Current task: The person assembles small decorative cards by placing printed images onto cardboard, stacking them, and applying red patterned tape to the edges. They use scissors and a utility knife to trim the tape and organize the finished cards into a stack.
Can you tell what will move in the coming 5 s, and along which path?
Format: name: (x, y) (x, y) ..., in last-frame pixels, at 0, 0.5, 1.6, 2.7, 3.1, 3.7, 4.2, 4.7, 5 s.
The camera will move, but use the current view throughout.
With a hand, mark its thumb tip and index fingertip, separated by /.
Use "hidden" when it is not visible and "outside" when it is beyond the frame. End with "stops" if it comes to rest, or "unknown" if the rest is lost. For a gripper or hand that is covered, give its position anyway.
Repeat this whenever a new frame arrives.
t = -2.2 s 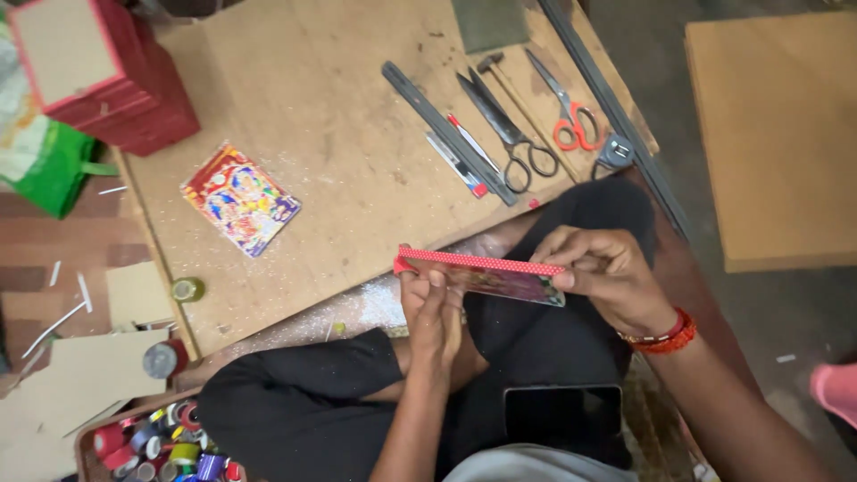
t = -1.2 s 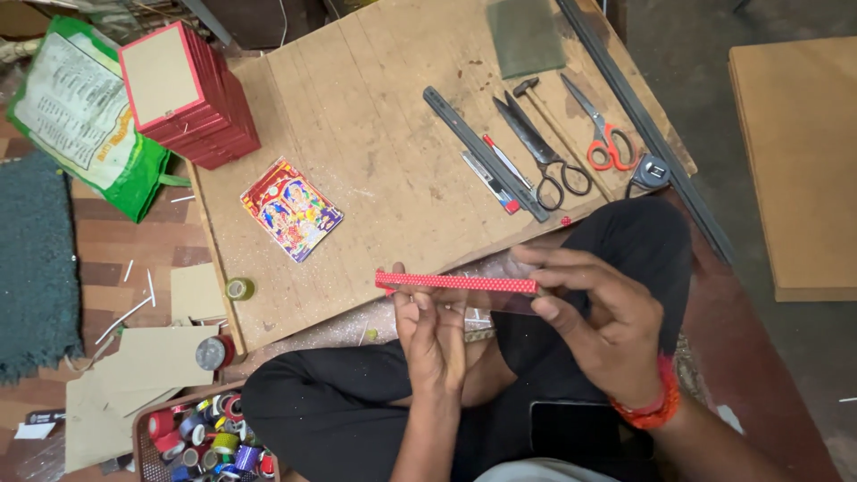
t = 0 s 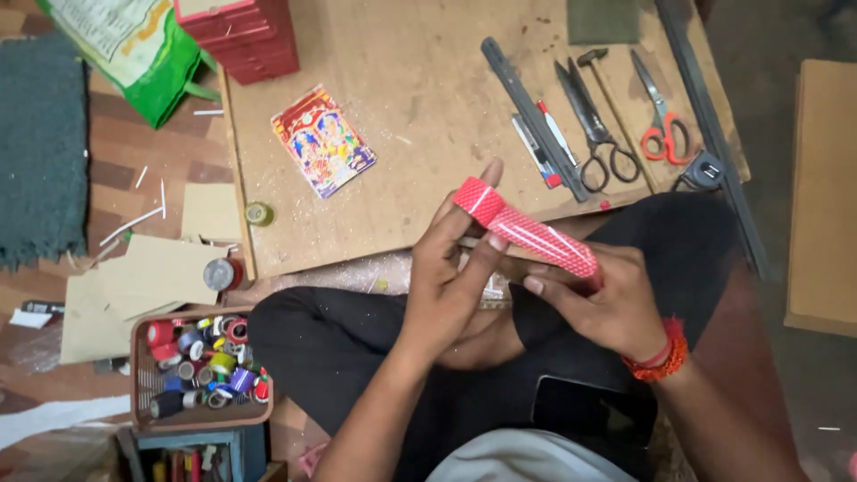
goddess picture card with red taped edges: (536, 257) (539, 255) (534, 257) (467, 346) (457, 343) (451, 332) (432, 195) (436, 191) (447, 190)
red polka-dot tape roll: (478, 199) (467, 197) (370, 199) (381, 285) (363, 288) (360, 283) (340, 181) (352, 185) (349, 186)
left hand: (502, 237)/(495, 178) (483, 228)/(453, 160) (467, 205)/(350, 145) (442, 287)/(364, 248) (428, 287)/(350, 255) (425, 285)/(345, 249) (413, 193)/(321, 151) (415, 182)/(334, 167) (414, 177)/(326, 162)
right hand: (533, 282)/(539, 261) (531, 268)/(539, 238) (530, 274)/(547, 230) (537, 329)/(501, 284) (480, 306)/(445, 269) (488, 313)/(458, 266) (459, 195)/(461, 146) (460, 196)/(425, 169) (492, 195)/(456, 167)

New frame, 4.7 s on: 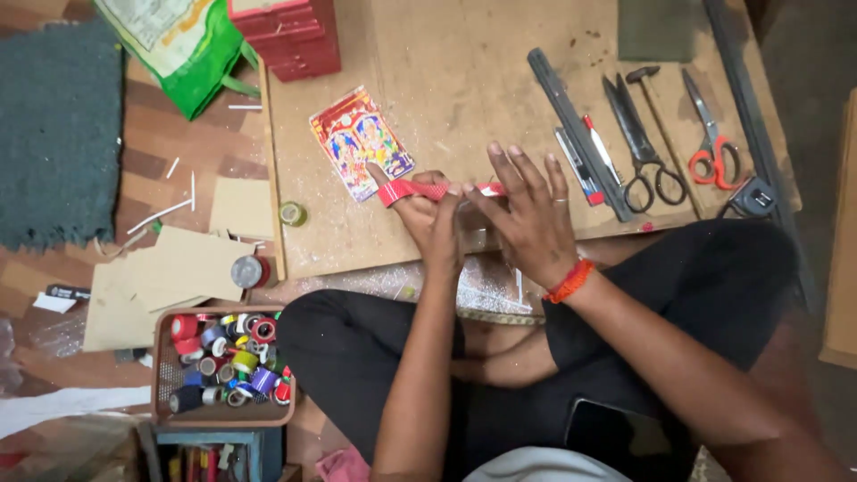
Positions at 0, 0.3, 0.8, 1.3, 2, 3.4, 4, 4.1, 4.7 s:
goddess picture card with red taped edges: (479, 204) (492, 203) (490, 207) (498, 209) (507, 232) (509, 234) (469, 213) (471, 211) (474, 220)
red polka-dot tape roll: (394, 191) (392, 193) (396, 216) (398, 233) (406, 255) (411, 257) (378, 203) (375, 200) (388, 203)
utility knife with red end: (578, 166) (577, 163) (574, 159) (569, 178) (540, 262) (566, 212) (562, 177) stops
left hand: (458, 192)/(375, 172) (459, 187)/(370, 168) (459, 201)/(372, 194) (462, 212)/(377, 209) (470, 233)/(383, 226) (475, 243)/(391, 230) (433, 196)/(367, 173) (429, 190)/(362, 173) (443, 195)/(375, 172)
right hand: (503, 210)/(472, 181) (537, 211)/(505, 181) (597, 179)/(592, 161) (570, 192)/(577, 171) (538, 277)/(533, 226) (561, 240)/(567, 204) (523, 229)/(514, 211) (524, 229)/(508, 211) (516, 215)/(510, 203)

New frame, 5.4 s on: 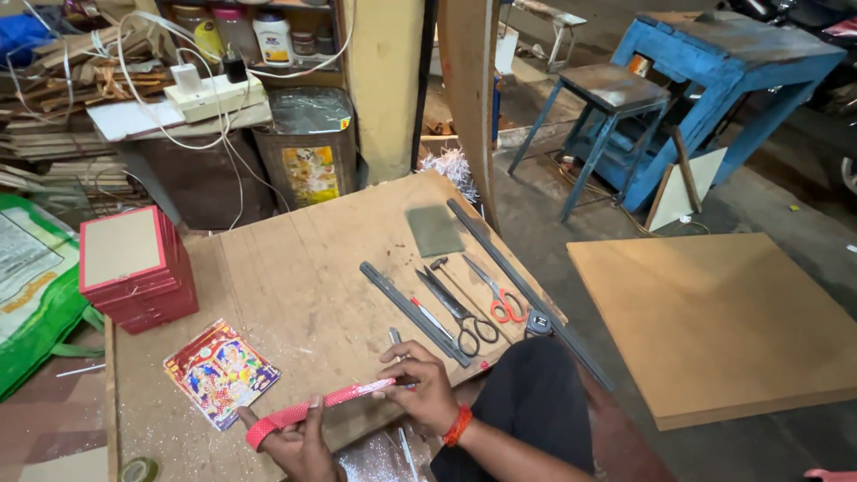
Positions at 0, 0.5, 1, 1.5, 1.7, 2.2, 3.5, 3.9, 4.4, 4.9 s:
goddess picture card with red taped edges: (356, 404) (341, 410) (334, 426) (335, 425) (337, 419) (341, 413) (349, 408) (344, 411) (343, 401) (386, 393)
red polka-dot tape roll: (261, 432) (265, 426) (267, 435) (264, 444) (261, 443) (262, 448) (270, 443) (267, 442) (260, 427) (256, 413)
left hand: (319, 403)/(243, 411) (321, 404)/(251, 406) (316, 405)/(252, 414) (317, 410)/(245, 420) (313, 411)/(246, 422) (315, 411)/(243, 424) (326, 410)/(253, 421) (323, 407)/(250, 416) (241, 430)/(243, 410) (296, 393)/(245, 373)
right hand: (381, 392)/(379, 379) (363, 407)/(337, 395) (349, 415)/(328, 400) (338, 413)/(322, 405) (340, 412)/(346, 399) (356, 399)/(358, 382) (363, 397)/(363, 381) (357, 403)/(351, 389) (380, 387)/(373, 372) (418, 365)/(417, 359)

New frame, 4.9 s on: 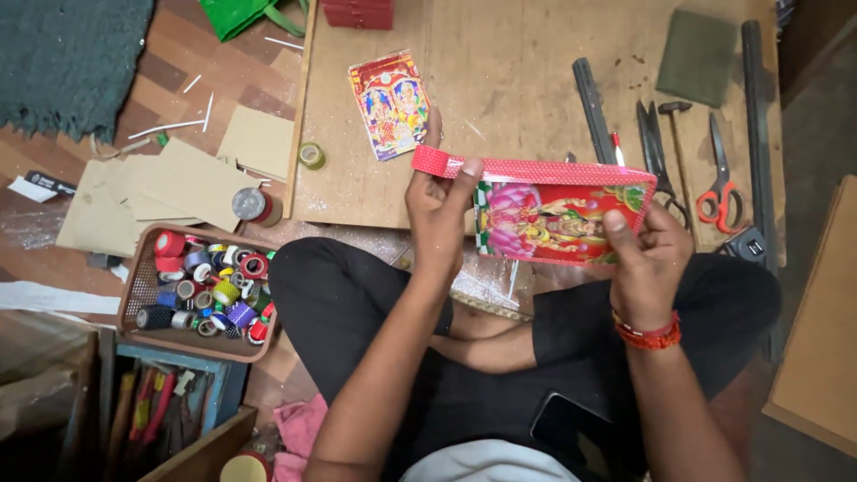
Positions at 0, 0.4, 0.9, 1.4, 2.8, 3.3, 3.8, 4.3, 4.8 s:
goddess picture card with red taped edges: (560, 217) (564, 224) (539, 256) (583, 312) (524, 216) (492, 196) (490, 182) (497, 193) (519, 198)
red polka-dot tape roll: (430, 161) (430, 166) (447, 188) (511, 234) (437, 164) (408, 171) (412, 158) (418, 176) (427, 184)
left hand: (476, 164)/(433, 114) (480, 169)/(431, 115) (493, 202)/(457, 148) (550, 247)/(520, 195) (481, 177)/(433, 129) (457, 172)/(398, 137) (459, 151)/(399, 125) (464, 178)/(411, 147) (468, 202)/(413, 157)
right hand: (611, 210)/(610, 202) (616, 221)/(616, 214) (580, 271)/(584, 249) (660, 291)/(634, 285) (544, 200)/(553, 198) (509, 177)/(513, 159) (487, 203)/(488, 151) (538, 213)/(539, 164) (458, 195)/(456, 182)

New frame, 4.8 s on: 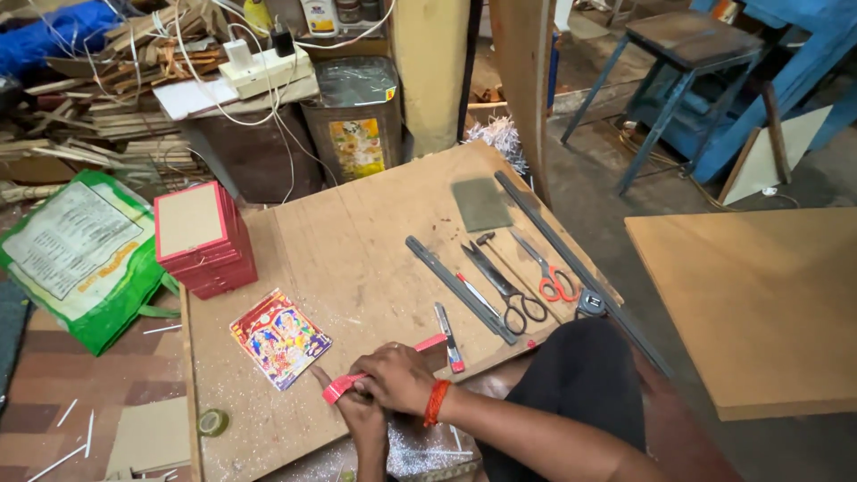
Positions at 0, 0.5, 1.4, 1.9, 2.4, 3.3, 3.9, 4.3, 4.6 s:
goddess picture card with red taped edges: (415, 359) (399, 383) (441, 357) (470, 362) (472, 375) (422, 481) (403, 474) (383, 368) (378, 385)
red polka-dot tape roll: (336, 388) (336, 392) (325, 322) (328, 330) (334, 354) (328, 449) (305, 459) (306, 378) (302, 384)
left hand: (379, 384)/(313, 372) (386, 378)/(314, 372) (369, 327)/(332, 289) (397, 316)/(310, 287) (402, 340)/(315, 318) (380, 439)/(316, 414) (359, 438)/(281, 416) (359, 362)/(289, 352) (348, 362)/(292, 354)
right hand: (361, 386)/(355, 376) (389, 368)/(381, 359) (447, 363)/(451, 342) (469, 354)/(477, 334) (476, 371)/(484, 348) (464, 455)/(434, 428) (409, 448)/(375, 391) (392, 362)/(376, 315) (384, 375)/(362, 351)

